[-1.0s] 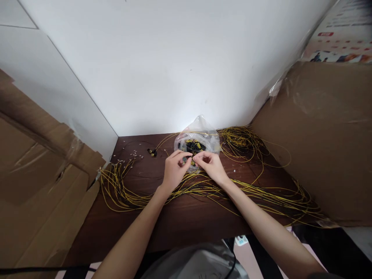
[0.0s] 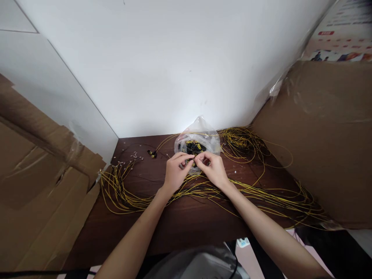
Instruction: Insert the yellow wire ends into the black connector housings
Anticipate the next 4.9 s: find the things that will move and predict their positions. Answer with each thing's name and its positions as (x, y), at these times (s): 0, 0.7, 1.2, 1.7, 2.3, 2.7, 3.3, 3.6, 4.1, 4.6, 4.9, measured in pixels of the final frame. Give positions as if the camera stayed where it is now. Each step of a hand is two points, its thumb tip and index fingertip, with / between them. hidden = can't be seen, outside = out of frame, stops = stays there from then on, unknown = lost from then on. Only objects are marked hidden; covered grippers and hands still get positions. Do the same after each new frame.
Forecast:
right hand: (197, 160)/(195, 162) (197, 161)/(195, 164) (196, 158)/(193, 154) (197, 159)/(196, 162) (198, 160)/(197, 163) (197, 160)/(197, 163) (197, 160)/(196, 163) (197, 159)/(196, 162) (197, 159)/(197, 163) (197, 162)/(198, 164) (195, 159)/(194, 162)

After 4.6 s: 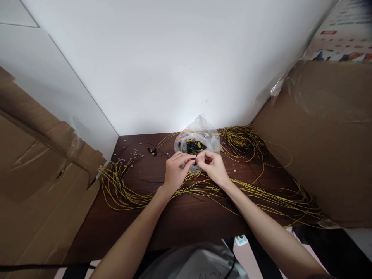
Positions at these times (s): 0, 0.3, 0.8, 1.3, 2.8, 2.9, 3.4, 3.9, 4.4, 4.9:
left hand: (195, 161)/(197, 158) (190, 156)/(191, 152) (191, 157)/(192, 153) (193, 158)/(195, 154) (195, 160)/(197, 161) (196, 160)/(198, 162) (195, 160)/(198, 164) (194, 160)/(198, 160) stops
right hand: (197, 160)/(198, 162) (195, 157)/(194, 160) (195, 157)/(195, 161) (195, 157)/(195, 162) (196, 157)/(196, 158) (197, 156)/(197, 158) (198, 154)/(197, 154) (197, 154)/(198, 158) (196, 156)/(196, 157) (200, 151)/(200, 154)

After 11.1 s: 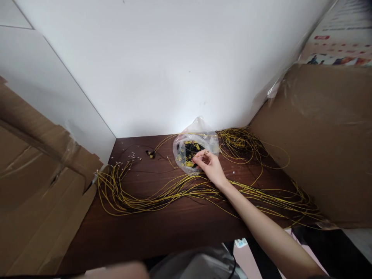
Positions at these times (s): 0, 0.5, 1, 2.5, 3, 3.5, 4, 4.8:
small black connector housing: (190, 160) (189, 160) (189, 162) (184, 161) (181, 159) (181, 159) (185, 162) (183, 162)

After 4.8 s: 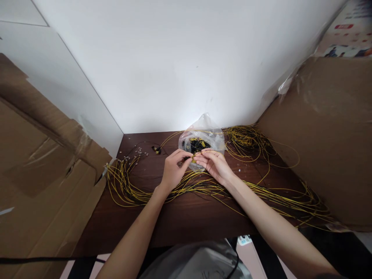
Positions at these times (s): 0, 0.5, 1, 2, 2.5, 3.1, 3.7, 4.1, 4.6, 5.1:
small black connector housing: (189, 157) (186, 155) (186, 156) (184, 155) stops
left hand: (192, 160)/(194, 158) (188, 157)/(191, 156) (189, 157)/(191, 150) (187, 156)/(189, 155) (188, 156)/(190, 155) (187, 157)/(190, 157) (185, 156)/(187, 156) (186, 158)/(189, 157) (183, 156)/(186, 155) (184, 157)/(189, 156)

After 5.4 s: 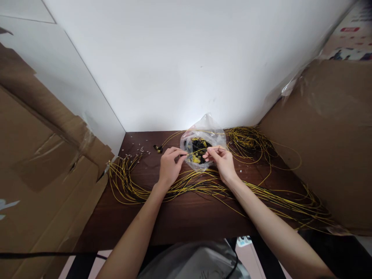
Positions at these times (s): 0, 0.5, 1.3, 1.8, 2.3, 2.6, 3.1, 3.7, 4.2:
thin yellow and black wire lead: (198, 151) (197, 155) (199, 152) (196, 158) (197, 152) (196, 153) (193, 160) (199, 152) (200, 152)
left hand: (185, 156)/(189, 155) (185, 156)/(190, 156) (184, 155)/(188, 154) (189, 158)/(193, 158) (182, 155)/(188, 155) (180, 157)/(187, 158) (172, 157)/(182, 158) (184, 158)/(191, 156) (185, 156)/(189, 154)
right hand: (208, 149)/(207, 151) (202, 154)/(201, 156) (209, 148)/(209, 153) (198, 158)/(198, 160) (207, 150)/(206, 153) (205, 152)/(202, 152) (198, 159)/(194, 161) (209, 148)/(204, 152) (216, 144)/(210, 148)

